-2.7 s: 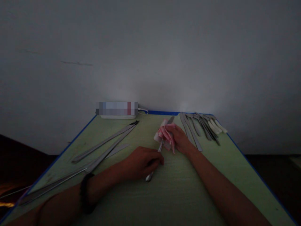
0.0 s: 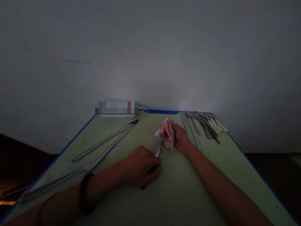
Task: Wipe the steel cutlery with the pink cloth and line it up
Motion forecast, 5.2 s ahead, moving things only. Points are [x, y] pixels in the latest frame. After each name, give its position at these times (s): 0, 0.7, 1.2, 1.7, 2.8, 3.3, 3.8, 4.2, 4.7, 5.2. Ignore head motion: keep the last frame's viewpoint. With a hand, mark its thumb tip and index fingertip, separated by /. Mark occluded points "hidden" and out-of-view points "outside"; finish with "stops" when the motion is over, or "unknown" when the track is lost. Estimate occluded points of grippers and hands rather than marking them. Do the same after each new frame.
pink and white cloth: [166, 133] [163, 134] [163, 136] [167, 132] hidden [171, 129] [164, 129] [168, 127] [156, 135] [162, 132]
steel table knife: [159, 151] [157, 146] [157, 147] [158, 149] [170, 153] [168, 151] [166, 138] [164, 134] [163, 126] [164, 133]
left hand: [160, 169]/[153, 173] [155, 163]/[166, 165] [155, 167]/[170, 164] [153, 168]/[169, 161] [164, 180]/[168, 177] [162, 171]/[171, 165] [161, 160]/[163, 158] [160, 148]/[158, 158] [157, 142]/[154, 153] [159, 148]/[158, 156]
right hand: [169, 121]/[167, 125] [166, 129]/[164, 128] [166, 130]/[161, 126] [172, 122]/[168, 121] unknown

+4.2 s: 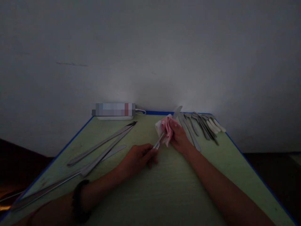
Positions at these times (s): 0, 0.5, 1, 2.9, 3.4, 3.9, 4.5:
pink and white cloth: [166, 129] [153, 137] [160, 134] [168, 129] [155, 142] [179, 124] [179, 124]
steel table knife: [162, 136] [161, 128] [161, 135] [161, 137] [160, 135] [166, 141] [168, 129]
left hand: [157, 150]/[156, 160] [154, 144]/[152, 156] [156, 150]/[156, 159] [155, 150]/[154, 159] [155, 147]/[158, 154] [158, 153]/[156, 163] [153, 143]/[158, 145]
right hand: [170, 121]/[166, 122] [155, 132]/[152, 134] [164, 125]/[159, 128] [173, 121]/[169, 131] [162, 130]/[157, 140] [186, 117]/[177, 122] unknown

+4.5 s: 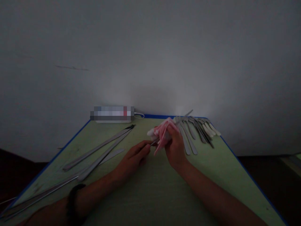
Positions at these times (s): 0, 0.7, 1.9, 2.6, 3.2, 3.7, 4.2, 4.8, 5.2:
pink and white cloth: [176, 128] [176, 128] [165, 132] [169, 133] [178, 125] [155, 143] [152, 143] [176, 125] [192, 119]
steel table knife: [166, 132] [162, 144] [162, 141] [160, 146] [162, 146] [159, 136] [159, 135] [165, 141] [170, 140]
left hand: [151, 146]/[156, 149] [152, 156]/[151, 156] [156, 158]/[153, 159] [155, 159]/[152, 163] [155, 159]/[148, 175] [153, 153]/[151, 166] [151, 148]/[150, 161] [154, 156]/[147, 171] [155, 158]/[148, 173]

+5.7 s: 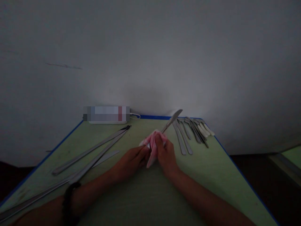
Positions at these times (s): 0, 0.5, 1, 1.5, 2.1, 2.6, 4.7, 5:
pink and white cloth: [153, 144] [150, 147] [154, 143] [171, 130] [190, 115] [144, 135] stops
steel table knife: [160, 134] [161, 132] [161, 133] [165, 140] [166, 137] [163, 125] [174, 135] [175, 135]
left hand: [149, 150]/[147, 161] [147, 144]/[145, 163] [150, 151]/[145, 163] [153, 159]/[143, 173] [149, 156]/[141, 174] [149, 148]/[147, 163] [150, 162]/[157, 155] [150, 162]/[157, 155]
right hand: [158, 135]/[152, 141] [147, 144]/[148, 141] [159, 133]/[153, 138] unknown

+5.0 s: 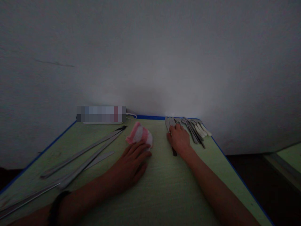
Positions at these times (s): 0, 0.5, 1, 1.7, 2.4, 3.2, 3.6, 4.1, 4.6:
steel table knife: [90, 159] [90, 159] [90, 159] [90, 159] [90, 159] [90, 159] [90, 159] [95, 153] [98, 152]
left hand: [145, 163]/[153, 156] [145, 164]/[153, 157] [145, 164]/[153, 157] [145, 164]/[153, 157] [145, 164]/[153, 157] [136, 152]/[137, 147] [84, 170]/[96, 145] [92, 166]/[84, 168] [100, 156]/[96, 158]
right hand: [170, 132]/[171, 131] [170, 133]/[169, 127] [168, 134]/[172, 129] [171, 134]/[170, 127] [171, 134]/[171, 127] [155, 137]/[153, 124] [138, 157]/[133, 144] [139, 156]/[134, 144] [144, 152]/[140, 143]

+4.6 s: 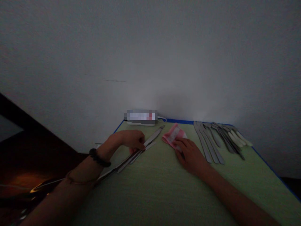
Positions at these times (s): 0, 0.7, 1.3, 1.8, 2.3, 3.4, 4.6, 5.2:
pink and white cloth: [174, 136] [174, 136] [174, 136] [177, 140] [184, 138] hidden [187, 144] [188, 143]
steel table knife: [143, 146] [146, 146] [148, 144] [157, 141] [173, 142] [182, 143] [186, 147] [186, 147]
steel table knife: [121, 165] [121, 165] [127, 162] [129, 161] stops
left hand: [144, 150]/[140, 151] [141, 157]/[139, 148] [141, 151]/[139, 151] [159, 146]/[157, 146] [173, 148]/[174, 151] [179, 153]/[176, 160] [183, 159]/[182, 169] [184, 160]/[182, 169]
right hand: [178, 152]/[173, 143] [177, 152]/[173, 144] [179, 151]/[176, 138] [186, 143]/[183, 139] [187, 142]/[186, 140] unknown

